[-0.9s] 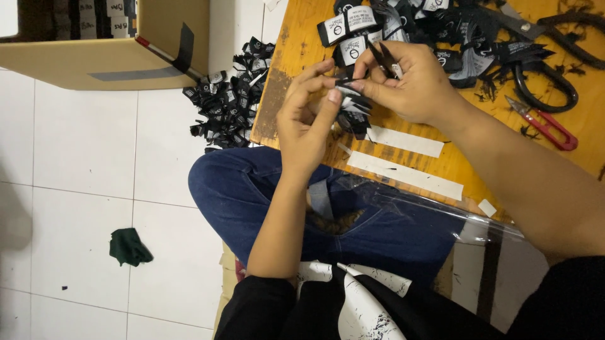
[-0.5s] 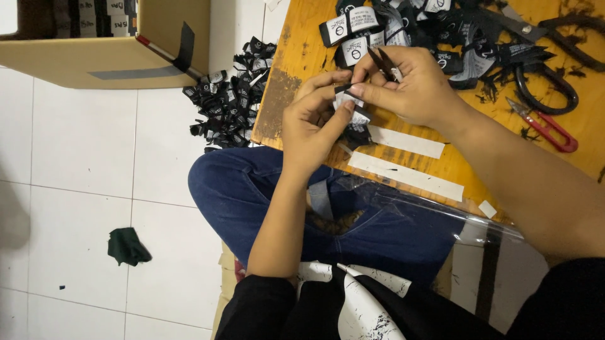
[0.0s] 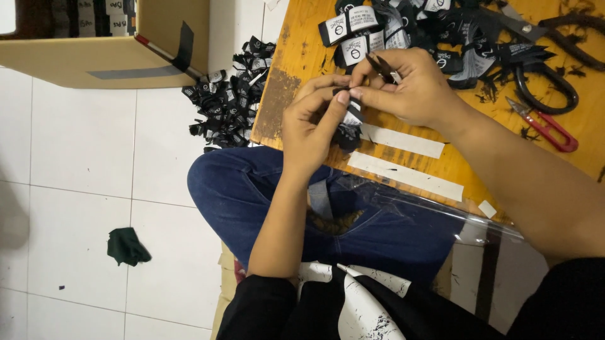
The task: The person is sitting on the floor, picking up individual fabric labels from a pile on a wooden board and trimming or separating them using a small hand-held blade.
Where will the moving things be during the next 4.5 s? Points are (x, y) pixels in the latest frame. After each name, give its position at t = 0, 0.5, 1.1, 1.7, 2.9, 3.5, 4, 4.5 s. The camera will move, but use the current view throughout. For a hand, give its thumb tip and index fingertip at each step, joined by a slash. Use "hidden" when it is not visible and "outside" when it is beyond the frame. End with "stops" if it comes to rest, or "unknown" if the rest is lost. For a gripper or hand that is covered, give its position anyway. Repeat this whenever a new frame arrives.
small dark thread snips: (385, 71) (375, 79) hidden hidden hidden (383, 81) (384, 72) (389, 68)
left hand: (346, 100)/(352, 98) (343, 101)/(349, 99) (345, 104)/(347, 99) (346, 103)/(346, 100) (344, 103)/(346, 101) (328, 101)/(337, 80) (343, 108)/(310, 58) (351, 105)/(352, 91)
right hand: (356, 94)/(357, 88) (383, 49)/(352, 91) (354, 72)/(380, 112) (353, 73)/(371, 110) (357, 71)/(373, 108) (353, 110)/(352, 100) (354, 108)/(353, 88) (358, 89)/(356, 87)

